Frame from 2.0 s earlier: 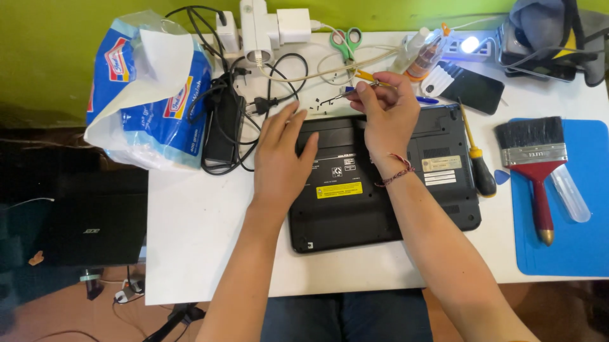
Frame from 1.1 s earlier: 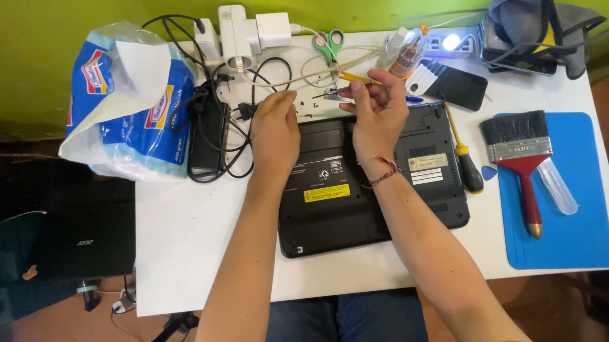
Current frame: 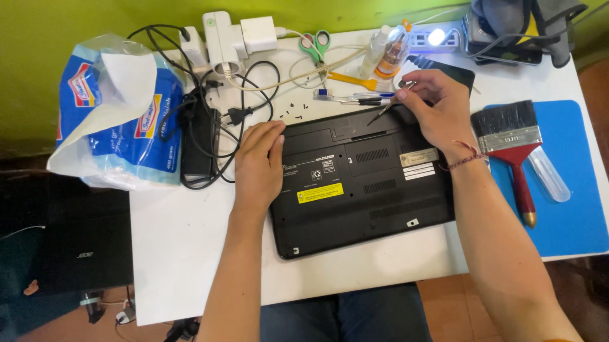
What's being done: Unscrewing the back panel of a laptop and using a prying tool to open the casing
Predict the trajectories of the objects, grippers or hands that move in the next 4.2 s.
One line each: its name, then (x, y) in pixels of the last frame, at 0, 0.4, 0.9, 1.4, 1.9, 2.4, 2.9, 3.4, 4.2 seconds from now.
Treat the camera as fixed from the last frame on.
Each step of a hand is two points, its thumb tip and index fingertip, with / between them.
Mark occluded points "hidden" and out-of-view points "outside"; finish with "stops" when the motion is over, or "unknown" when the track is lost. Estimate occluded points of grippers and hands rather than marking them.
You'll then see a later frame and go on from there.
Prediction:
thin silver precision screwdriver: (390, 105) (408, 112) (407, 110) (405, 118) (385, 203) (384, 193) (347, 191) (345, 191) (473, 169)
left hand: (280, 136)/(284, 125) (281, 135)/(284, 123) (277, 128)/(283, 119) (284, 141)/(280, 125) (365, 245)/(349, 188) (359, 241)/(336, 181) (359, 242)/(336, 183) (359, 240)/(337, 182) (414, 228)/(399, 168)
right hand: (394, 92)/(403, 77) (413, 98)/(419, 84) (418, 98)/(423, 87) (419, 108)/(426, 94) (391, 199)/(397, 182) (391, 187)/(394, 175) (354, 198)/(348, 191) (353, 200)/(345, 194) (488, 165)/(505, 155)

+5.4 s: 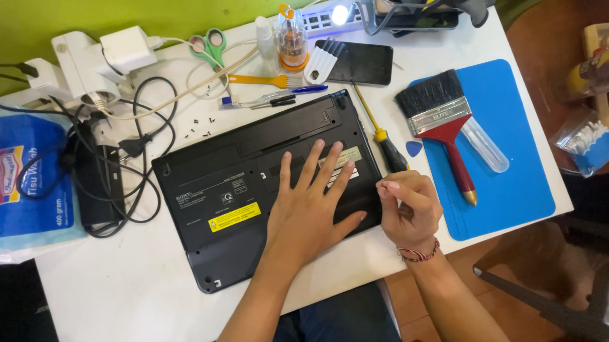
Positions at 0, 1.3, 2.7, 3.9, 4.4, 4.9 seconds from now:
right hand: (385, 185)/(391, 186) (391, 187)/(395, 184) (385, 188)/(394, 184) (392, 190)/(391, 181) (387, 186)/(393, 188) (396, 187)/(413, 177)

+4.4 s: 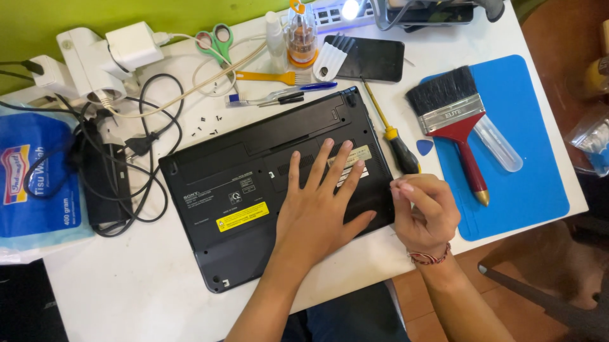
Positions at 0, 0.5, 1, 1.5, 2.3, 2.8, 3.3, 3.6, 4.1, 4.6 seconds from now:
thin silver precision screwdriver: (398, 186) (408, 185) (416, 187) (409, 189) (401, 187) (413, 189) (422, 192) (418, 190) (426, 190) (417, 194)
right hand: (398, 185)/(405, 188) (407, 187)/(426, 177) (417, 190)/(438, 180) (415, 189)/(426, 182) (407, 184)/(411, 182) (426, 189)/(432, 185) (438, 195)/(452, 187) (428, 192)/(438, 189) (435, 188)/(457, 192) (414, 194)/(430, 199)

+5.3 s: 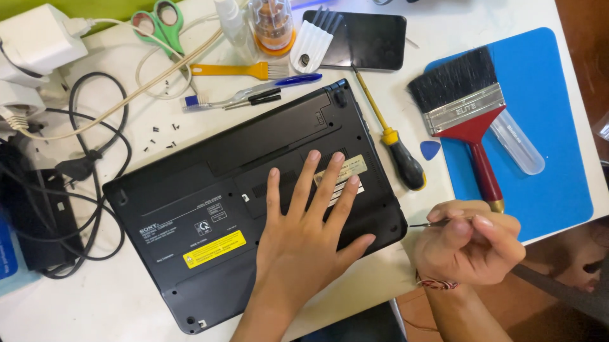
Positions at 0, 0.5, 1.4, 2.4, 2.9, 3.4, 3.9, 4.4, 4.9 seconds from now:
thin silver precision screwdriver: (440, 223) (436, 224) (438, 229) (436, 243) (433, 250) (427, 247) (431, 251) stops
left hand: (374, 234)/(356, 179) (289, 212)/(298, 181) (324, 225)/(331, 197) (399, 249)/(405, 213) stops
right hand: (469, 221)/(479, 221) (460, 218)/(467, 216) (456, 215)/(471, 212) (434, 240)/(449, 244) (430, 254)/(441, 257) (433, 245)/(443, 250) (440, 257)/(449, 256) (429, 250)/(451, 261) (432, 251)/(455, 258)

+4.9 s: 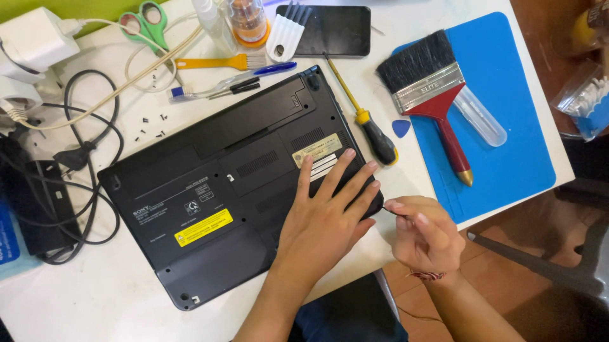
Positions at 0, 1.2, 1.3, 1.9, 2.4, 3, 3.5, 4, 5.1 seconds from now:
thin silver precision screwdriver: (402, 215) (405, 214) (405, 214) (407, 215) (404, 214) (406, 212) (414, 218) (410, 213) (410, 222)
left hand: (375, 218)/(379, 183) (375, 218)/(379, 184) (375, 218)/(378, 184) (375, 218)/(378, 183) (375, 219)/(377, 184) (374, 218)/(378, 183) (379, 218)/(379, 187) (377, 218)/(378, 186) (370, 210)/(369, 212)
right hand: (405, 216)/(420, 215) (411, 216)/(423, 213) (413, 216)/(425, 211) (414, 215)/(426, 213) (406, 216)/(418, 212) (411, 216)/(433, 213) (420, 222)/(447, 217) (415, 215)/(432, 211) (420, 224)/(445, 223)

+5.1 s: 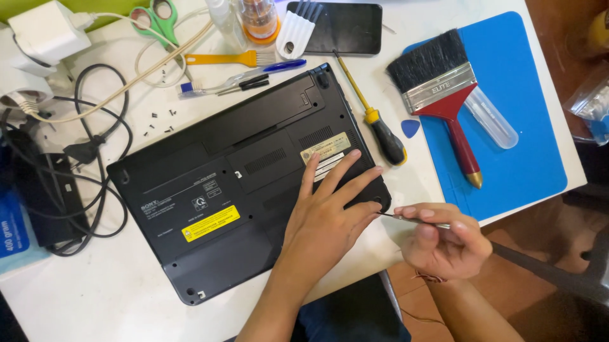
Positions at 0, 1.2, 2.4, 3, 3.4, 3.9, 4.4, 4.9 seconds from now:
thin silver precision screwdriver: (419, 221) (244, 129) (251, 131) (251, 131) (251, 132) (255, 137) (295, 218) (260, 238)
left hand: (379, 209)/(377, 211) (126, 134)/(108, 114) (144, 119)/(169, 141) (179, 115)/(171, 134) (48, 141)/(107, 124) (233, 234)/(192, 185) (263, 273)/(201, 209) (226, 292)/(160, 233)
right hand: (428, 224)/(455, 223) (247, 106)/(250, 76) (255, 109)/(259, 82) (256, 108)/(260, 80) (256, 107)/(258, 80) (251, 120)/(257, 91) (294, 209)/(304, 196) (259, 230)/(264, 214)

